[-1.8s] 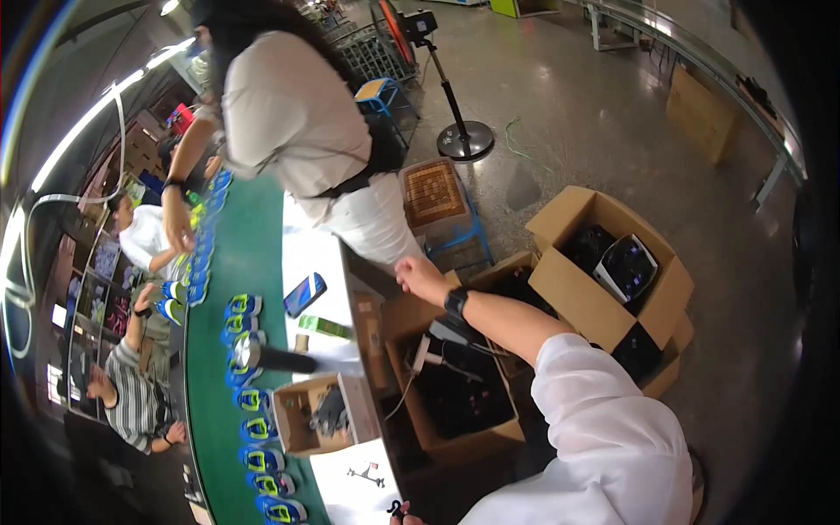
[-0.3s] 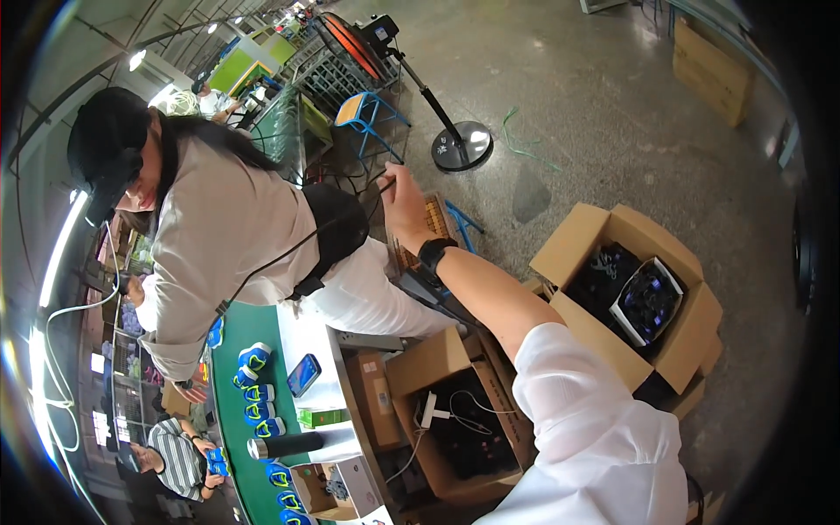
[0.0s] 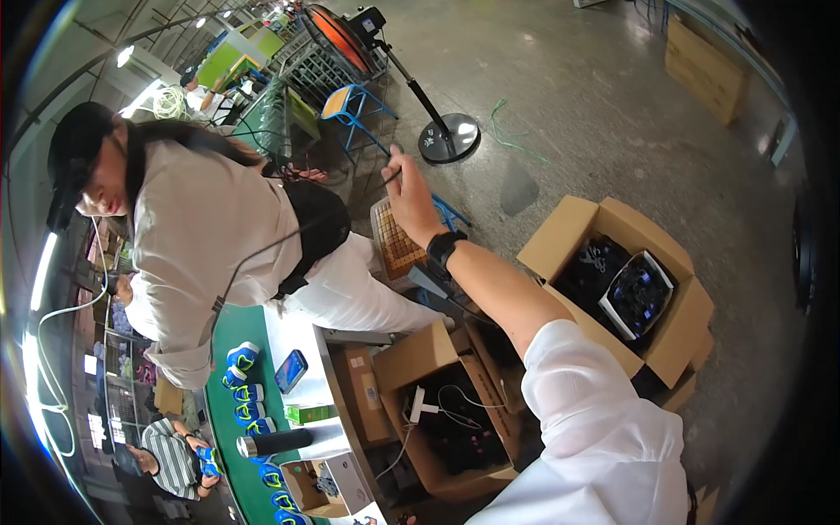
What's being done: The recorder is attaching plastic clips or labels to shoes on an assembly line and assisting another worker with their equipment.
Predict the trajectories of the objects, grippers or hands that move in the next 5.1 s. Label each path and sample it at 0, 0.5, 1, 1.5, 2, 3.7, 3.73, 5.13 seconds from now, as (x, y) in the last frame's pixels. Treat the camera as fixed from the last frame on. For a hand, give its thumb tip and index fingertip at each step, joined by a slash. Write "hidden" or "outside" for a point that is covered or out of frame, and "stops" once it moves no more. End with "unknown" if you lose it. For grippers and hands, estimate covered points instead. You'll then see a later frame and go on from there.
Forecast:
black cable bundle: (383, 184) (306, 223) (271, 289) (225, 276) (282, 207) (310, 157) (309, 158) (336, 182)
black plastic shoe hanger with red label: hidden (390, 517) (294, 440) (272, 216) (274, 282) (267, 228) (266, 226) (268, 161)
left hand: (410, 517)/(414, 516) (403, 511)/(409, 512) (298, 433)/(300, 425) (297, 258)/(301, 229) (254, 318)/(248, 306) (279, 236)/(287, 235) (278, 233)/(286, 232) (284, 164)/(283, 164)
right hand: (388, 173)/(393, 155) (343, 242)/(333, 215) (310, 322)/(291, 294) (288, 355)/(278, 343) (337, 236)/(335, 223) (340, 150)/(333, 148) (341, 152)/(333, 149) (379, 224)/(383, 223)

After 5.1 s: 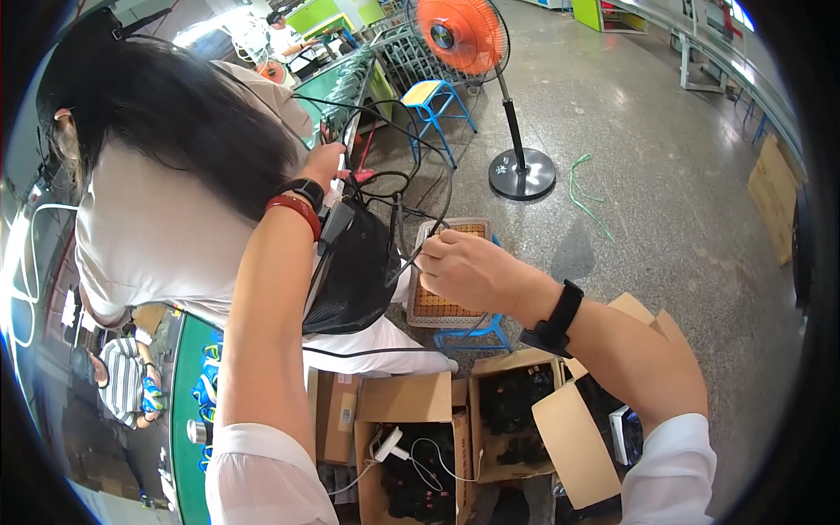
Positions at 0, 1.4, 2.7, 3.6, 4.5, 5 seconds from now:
black cable bundle: (400, 197) (340, 158) (342, 156) (348, 171) (319, 180) (319, 184)
black plastic shoe hanger with red label: (325, 135) hidden hidden hidden hidden (271, 184)
left hand: (344, 146)/(343, 144) (344, 171)/(337, 159) (341, 181)/(332, 164) (341, 196)/(333, 179) (327, 193)/(316, 171) (293, 177)/(282, 168)
right hand: (439, 282)/(444, 281) (346, 172)/(356, 161) (351, 162)/(351, 162) (334, 161)/(330, 162) (323, 173)/(311, 176) (326, 166)/(311, 172)

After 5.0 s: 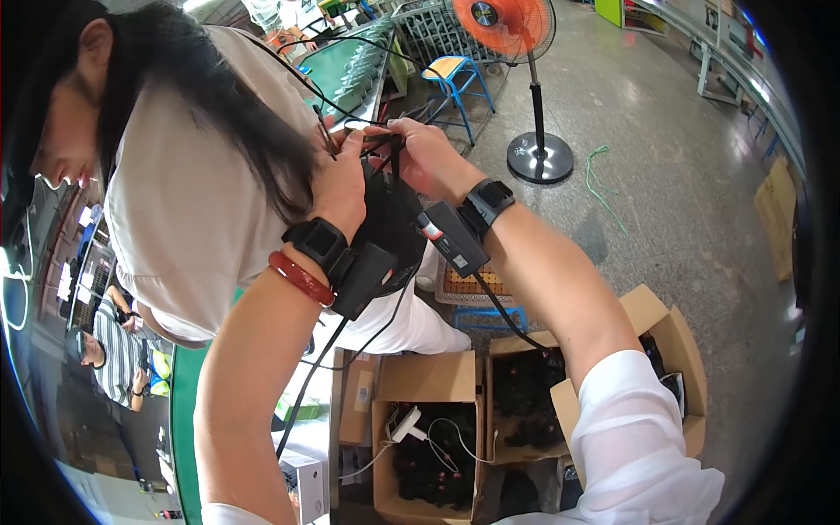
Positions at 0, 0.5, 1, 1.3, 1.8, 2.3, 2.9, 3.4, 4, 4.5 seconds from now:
black cable bundle: (382, 142) (407, 151) (372, 170) (317, 180) (259, 189) (243, 203) (242, 211) (234, 212) (237, 229) (253, 243)
black plastic shoe hanger with red label: (325, 136) (285, 129) (364, 190) (297, 237) (217, 235) (204, 251) (200, 265) (235, 288) (179, 297) (181, 273)
left hand: (355, 130)/(339, 121) (322, 113)/(330, 111) (383, 190)/(381, 183) (319, 227)/(315, 215) (259, 226)/(271, 227) (236, 231)/(253, 225) (233, 255)/(242, 249) (230, 277)/(223, 262) (195, 269)/(203, 263) (202, 248)/(212, 245)
right hand: (390, 123)/(371, 128) (408, 126)/(392, 133) (346, 121)/(343, 150) (299, 134)/(291, 180) (209, 169)/(221, 233) (249, 213)/(246, 228) (260, 239)/(252, 239) (224, 232)/(222, 234) (211, 246)/(218, 242) (248, 250)/(244, 248)

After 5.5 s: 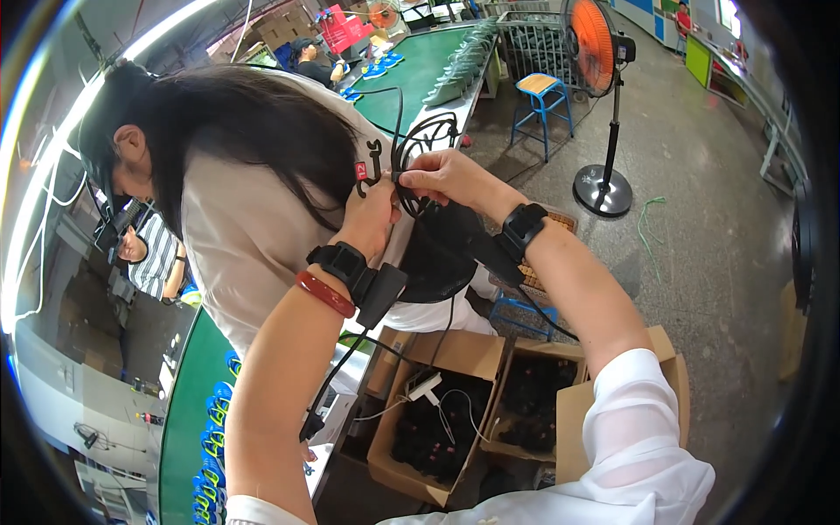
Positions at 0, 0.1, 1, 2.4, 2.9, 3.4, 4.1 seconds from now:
black cable bundle: (417, 160) (417, 161) (381, 163) hidden hidden hidden hidden
black plastic shoe hanger with red label: (369, 168) (361, 172) (317, 181) (206, 510) (269, 521) outside hidden
left hand: (387, 169)/(400, 175) (386, 169)/(399, 179) (337, 172)/(352, 178) (214, 501)/(239, 505) (275, 522)/(288, 518) outside outside
right hand: (400, 179)/(406, 186) (400, 178)/(414, 190) (392, 204)/(390, 195) (439, 273)/(462, 238) (489, 401)/(491, 404) (448, 495)/(452, 498) (465, 501)/(472, 506)

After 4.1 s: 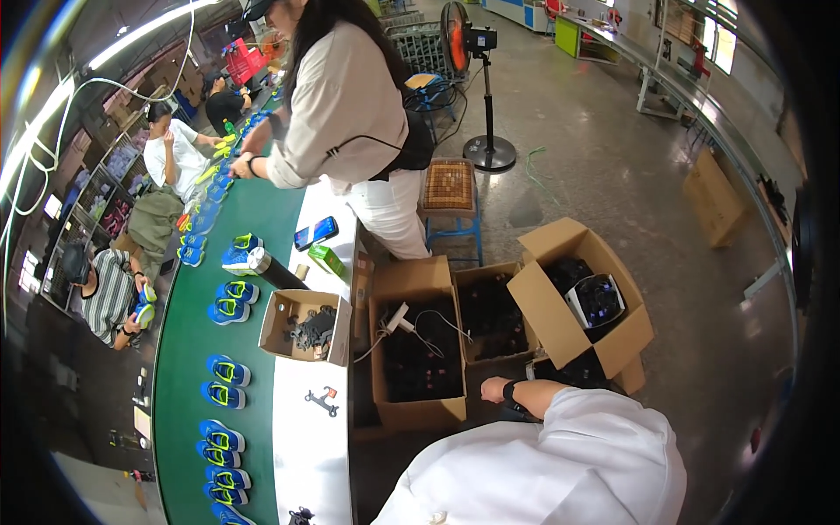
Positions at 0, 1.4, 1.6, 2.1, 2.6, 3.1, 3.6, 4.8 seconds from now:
black plastic shoe hanger with red label: hidden hidden hidden (368, 506) outside outside outside outside
blue and lime sneaker, left foot: hidden hidden hidden (237, 508) (237, 508) (237, 508) (237, 508) outside
left hand: (406, 469)/(406, 468) (408, 470)/(411, 474) (407, 474)/(411, 479) (361, 490)/(372, 478) (323, 510)/(311, 493) outside outside outside
right hand: (482, 399)/(491, 402) (482, 397)/(492, 399) (482, 399)/(493, 400) (394, 468)/(392, 468) (343, 520)/(347, 521) outside outside outside

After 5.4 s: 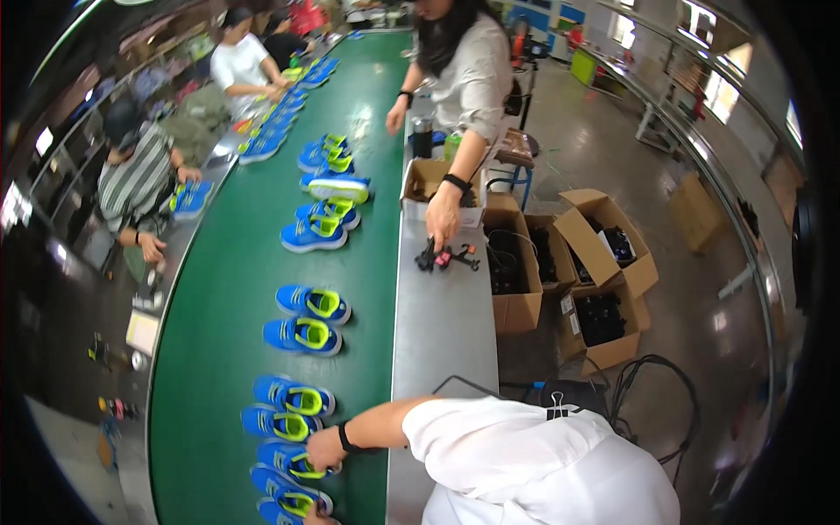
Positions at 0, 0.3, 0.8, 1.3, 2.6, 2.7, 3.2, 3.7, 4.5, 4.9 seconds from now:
black plastic shoe hanger with red label: (332, 498) (328, 501) (331, 502) (331, 502) outside stops
black plastic shoe hanger with red label: hidden hidden hidden hidden (418, 433) (418, 433) (422, 429) (348, 460) (332, 489) (326, 500)
blue and lime sneaker, left foot: (289, 491) (292, 489) (295, 493) (293, 495) outside stops
blue and lime sneaker, right foot: (289, 459) (278, 456) (273, 465) (271, 467) (265, 499) stops
blue and lime sneaker, left foot: (280, 424) (280, 424) (280, 424) (280, 424) (274, 464) (273, 471) (277, 474) (281, 475) (283, 478) (292, 489)
blue and lime sneaker, right foot: (294, 396) (294, 396) (294, 396) (294, 396) (294, 396) (294, 396) (294, 396) (294, 396) (294, 396) (284, 455)
left hand: (323, 512)/(321, 505) (330, 512)/(330, 504) (333, 513)/(331, 504) (332, 512)/(330, 505) (314, 478)/(311, 470) (323, 481)/(319, 473) (325, 479)/(317, 472) (332, 482)/(322, 477) (330, 493)/(322, 480) (325, 501)/(320, 498)
right hand: (334, 471)/(325, 466) (324, 475)/(318, 474) (319, 481)/(320, 478) (316, 480)/(321, 476) (443, 422)/(424, 417) (444, 423)/(419, 419) (438, 415)/(424, 413) (357, 459)/(345, 453) (330, 482)/(333, 483) (324, 464)/(320, 459)

